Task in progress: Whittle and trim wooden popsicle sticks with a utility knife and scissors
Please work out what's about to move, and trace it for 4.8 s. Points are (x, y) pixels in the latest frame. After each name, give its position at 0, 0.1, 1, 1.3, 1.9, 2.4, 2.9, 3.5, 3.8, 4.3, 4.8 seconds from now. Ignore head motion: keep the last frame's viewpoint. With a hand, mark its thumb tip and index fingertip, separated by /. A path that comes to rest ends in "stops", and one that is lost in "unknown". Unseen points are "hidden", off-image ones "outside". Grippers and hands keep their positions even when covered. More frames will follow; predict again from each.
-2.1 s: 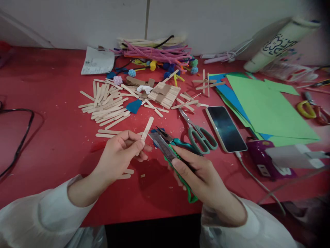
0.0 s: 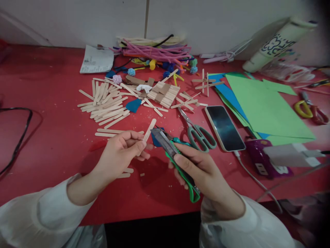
wooden popsicle stick: (146, 136) (147, 138) (150, 154) (153, 159) (153, 158) (153, 162) (153, 161) (155, 159) (156, 161) (141, 155) (149, 162)
green utility knife: (178, 161) (180, 158) (180, 160) (175, 161) (174, 156) (173, 157) (173, 156) (167, 151) (167, 151) (173, 158) (173, 159)
left hand: (148, 142)/(144, 142) (148, 142)/(144, 142) (147, 154)/(148, 157) (150, 160)/(149, 161) (152, 160)/(148, 162) (152, 162)/(148, 166) (153, 162)/(149, 164) (151, 163)/(152, 167) (152, 165)/(153, 170) (145, 158)/(142, 161) (140, 166)/(140, 169)
right hand: (175, 155)/(164, 152) (178, 153)/(167, 146) (185, 168)/(176, 155) (165, 164)/(161, 153) (169, 156)/(169, 160) (160, 162)/(160, 163) (166, 157)/(162, 159) (162, 157)/(160, 160) (164, 161)/(159, 163) (174, 159)/(175, 161) (179, 164)/(170, 150)

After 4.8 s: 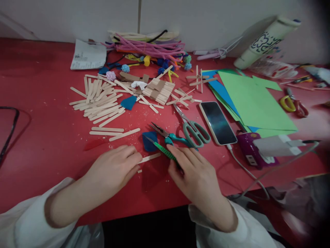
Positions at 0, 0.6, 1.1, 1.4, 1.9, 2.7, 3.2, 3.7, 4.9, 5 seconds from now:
wooden popsicle stick: (145, 159) (152, 160) stops
green utility knife: (169, 154) (204, 161) (205, 174) (195, 168) (199, 173) (189, 187) (176, 197) (191, 194) (186, 196) (186, 197)
left hand: (137, 163)/(136, 166) (146, 167)/(144, 165) (148, 178)/(150, 169) (142, 175)/(150, 169) (138, 166)/(143, 168) (137, 169)/(141, 173) (137, 171)/(141, 174) (139, 171)/(143, 171) (136, 172)/(143, 170) (136, 172)/(142, 172)
right hand: (175, 159)/(166, 145) (215, 177)/(216, 162) (202, 184)/(201, 164) (166, 167)/(163, 159) (163, 160)/(157, 157) (162, 167)/(155, 163) (157, 171)/(148, 167) (165, 172)/(156, 168) (163, 172)/(155, 168) (160, 172)/(152, 168)

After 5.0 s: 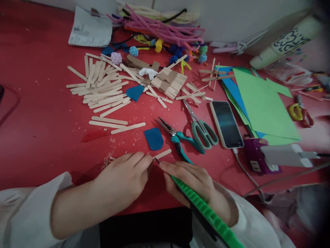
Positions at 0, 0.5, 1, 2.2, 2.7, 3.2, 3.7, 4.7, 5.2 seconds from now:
wooden popsicle stick: (155, 158) (154, 158) (156, 158) (156, 157) (157, 168) (155, 166) stops
green utility knife: (198, 205) (198, 206) (212, 191) (216, 180) (224, 196) (219, 196) (219, 193) (217, 198) (214, 200)
left hand: (139, 169)/(144, 169) (142, 169)/(143, 171) (138, 169)/(148, 166) (146, 163)/(148, 165) (150, 158)/(151, 163) (152, 208)/(154, 173) (146, 220)/(156, 174) (147, 218)/(156, 173) (148, 217)/(157, 173)
right hand: (167, 173)/(160, 169) (165, 172)/(158, 169) (176, 166)/(170, 160) (175, 159)/(169, 155) (179, 172)/(173, 165) (184, 175)/(173, 164) (183, 173)/(175, 166) (182, 177)/(174, 168) (179, 176)/(170, 169)

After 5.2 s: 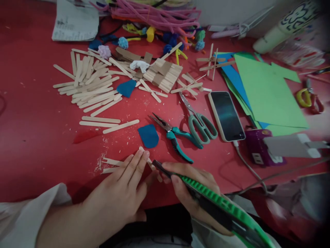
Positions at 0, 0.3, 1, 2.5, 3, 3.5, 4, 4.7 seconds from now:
wooden popsicle stick: (151, 164) (151, 165) (151, 164) (152, 155) (158, 145) (156, 149) (156, 152) (150, 141)
green utility knife: (209, 200) (211, 181) (210, 178) (245, 206) (252, 209) (249, 209) (255, 224) (243, 206)
left hand: (145, 215)/(152, 171) (146, 213)/(152, 170) (150, 209)/(152, 169) (142, 156)/(139, 161) (158, 153)/(154, 140) (154, 152)/(147, 159) (162, 154)/(152, 159) (154, 145)/(149, 153)
right hand: (173, 175)/(163, 168) (176, 163)/(168, 160) (180, 163)/(171, 159) (213, 174)/(200, 160) (225, 176)/(212, 161) (219, 176)/(207, 161) (214, 188)/(206, 166) (213, 179)/(199, 157)

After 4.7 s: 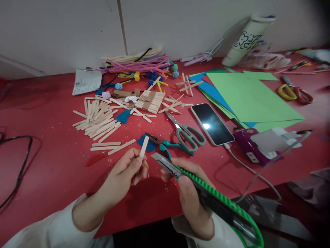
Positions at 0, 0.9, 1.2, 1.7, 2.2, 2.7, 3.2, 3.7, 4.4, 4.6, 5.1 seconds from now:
green utility knife: (203, 192) (192, 192) (192, 192) (191, 192) (187, 195) (195, 180) (191, 175) (190, 190) (186, 192) (189, 191) (187, 174)
left hand: (144, 157)/(142, 165) (151, 165)/(148, 165) (150, 163)/(144, 165) (148, 165)/(144, 166) (145, 166)/(146, 168) (148, 165)/(144, 170) (149, 164)/(143, 169) (148, 163)/(142, 168) (146, 164)/(143, 170) (147, 165)/(143, 171) (150, 164)/(142, 167)
right hand: (183, 176)/(173, 161) (169, 176)/(165, 162) (170, 177)/(165, 165) (171, 180)/(164, 166) (168, 179)/(162, 165) (178, 169)/(170, 158) (176, 164)/(168, 157) (172, 178)/(167, 163) (169, 175)/(164, 163) (171, 174)/(165, 163) (175, 163)/(167, 155)

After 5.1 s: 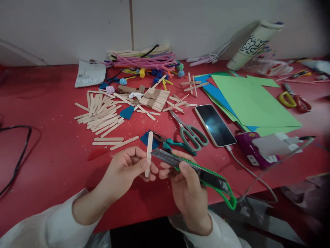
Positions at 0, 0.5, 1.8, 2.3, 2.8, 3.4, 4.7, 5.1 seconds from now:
green utility knife: (194, 172) (198, 191) hidden (202, 192) (204, 186) (196, 196) (201, 191) (199, 191)
left hand: (157, 160)/(148, 163) (150, 163)/(149, 168) (150, 160)/(143, 164) (148, 159)/(142, 165) (150, 158)/(144, 166) (149, 154)/(143, 161) (152, 158)/(149, 161) (151, 159)/(148, 162)
right hand: (181, 160)/(174, 153) (180, 173)/(173, 161) unknown

